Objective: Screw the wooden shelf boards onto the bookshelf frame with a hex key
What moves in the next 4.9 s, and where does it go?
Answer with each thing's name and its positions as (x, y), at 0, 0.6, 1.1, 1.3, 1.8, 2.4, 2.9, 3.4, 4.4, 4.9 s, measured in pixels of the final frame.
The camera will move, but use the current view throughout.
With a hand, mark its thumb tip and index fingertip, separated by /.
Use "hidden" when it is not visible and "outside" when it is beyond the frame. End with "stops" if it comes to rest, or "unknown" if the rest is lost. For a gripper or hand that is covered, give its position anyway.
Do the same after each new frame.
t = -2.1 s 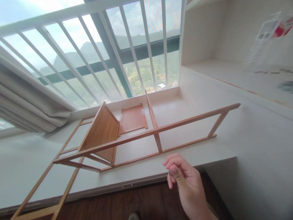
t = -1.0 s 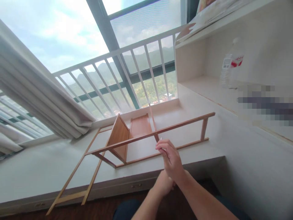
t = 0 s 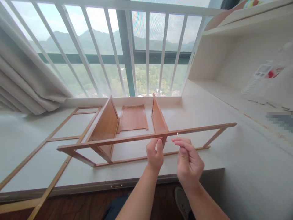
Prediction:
small metal hex key: (178, 136) (170, 135) (170, 137) (170, 137) (173, 142) (172, 142) (170, 151) (173, 146) (173, 141) (174, 140)
left hand: (160, 140)/(165, 141) (162, 141)/(166, 147) (163, 140)/(164, 150) (163, 140)/(161, 151) (162, 139)/(161, 150) (162, 139)/(165, 146) (162, 139)/(167, 144) (163, 139)/(167, 144) unknown
right hand: (183, 148)/(175, 144) (172, 149)/(166, 144) (172, 150)/(166, 146) (173, 149)/(167, 146) (176, 149)/(176, 146) (175, 149)/(177, 146) (176, 146)/(175, 158) (176, 144)/(173, 160) (177, 144)/(175, 156) (180, 141)/(175, 155)

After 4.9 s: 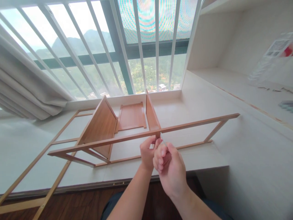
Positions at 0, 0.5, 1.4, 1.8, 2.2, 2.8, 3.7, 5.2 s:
right hand: (169, 142)/(164, 158) (167, 143)/(163, 158) (168, 141)/(164, 156) (167, 141)/(161, 153) (167, 141)/(163, 152) (166, 144)/(164, 159) (163, 137)/(164, 146) (171, 146)/(163, 152)

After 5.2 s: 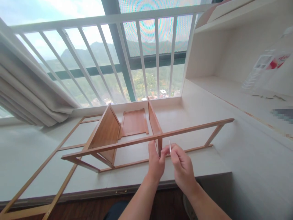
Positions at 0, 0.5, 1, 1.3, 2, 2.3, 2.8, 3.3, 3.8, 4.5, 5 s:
small metal hex key: (170, 147) (164, 142) (166, 144) (165, 144) (165, 147) (166, 148) (165, 151) (164, 149) (164, 143) (165, 142) (166, 144)
left hand: (163, 150)/(156, 139) (159, 151)/(155, 144) (158, 149)/(158, 147) (157, 148)/(157, 145) (157, 146)/(158, 143) stops
right hand: (173, 151)/(166, 157) (169, 147)/(166, 158) (170, 146)/(164, 155) (170, 146)/(165, 157) (169, 147)/(166, 159) (170, 145)/(170, 158) (168, 146)/(167, 161) (167, 147)/(166, 159) (167, 147)/(165, 158) (168, 147)/(168, 156) (169, 148)/(167, 149)

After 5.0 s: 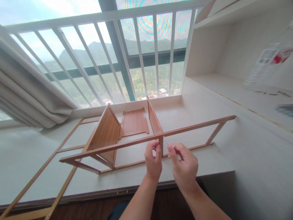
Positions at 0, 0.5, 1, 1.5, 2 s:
right hand: (170, 148)/(168, 149) (170, 148)/(166, 141) (169, 148)/(165, 143) stops

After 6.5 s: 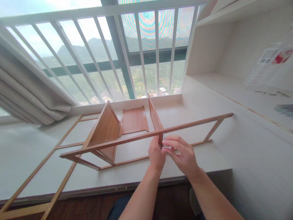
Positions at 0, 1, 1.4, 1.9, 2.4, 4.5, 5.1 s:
small metal hex key: (165, 147) (165, 144) (165, 139) (163, 143) (171, 147) hidden hidden
right hand: (166, 149)/(163, 144) (165, 147)/(165, 146) (165, 147)/(165, 147) (165, 150)/(165, 151) (176, 143)/(171, 148) outside outside

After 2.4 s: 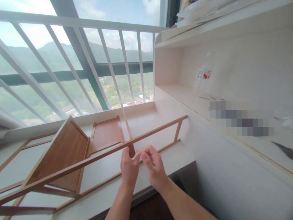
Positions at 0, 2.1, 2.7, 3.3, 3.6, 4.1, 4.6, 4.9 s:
small metal hex key: (140, 158) hidden hidden (141, 191) (131, 193) (130, 169) (134, 170) (136, 182)
small dark screw: hidden (221, 99) (226, 88) (168, 128) (153, 168) (141, 167) (142, 177) (146, 192)
right hand: (143, 154)/(140, 159) (222, 102)/(222, 100) (227, 90)/(226, 92) (165, 131)/(165, 132) (145, 169)/(147, 169) (137, 172)/(140, 173) (138, 183)/(140, 183) (143, 200)/(144, 200)

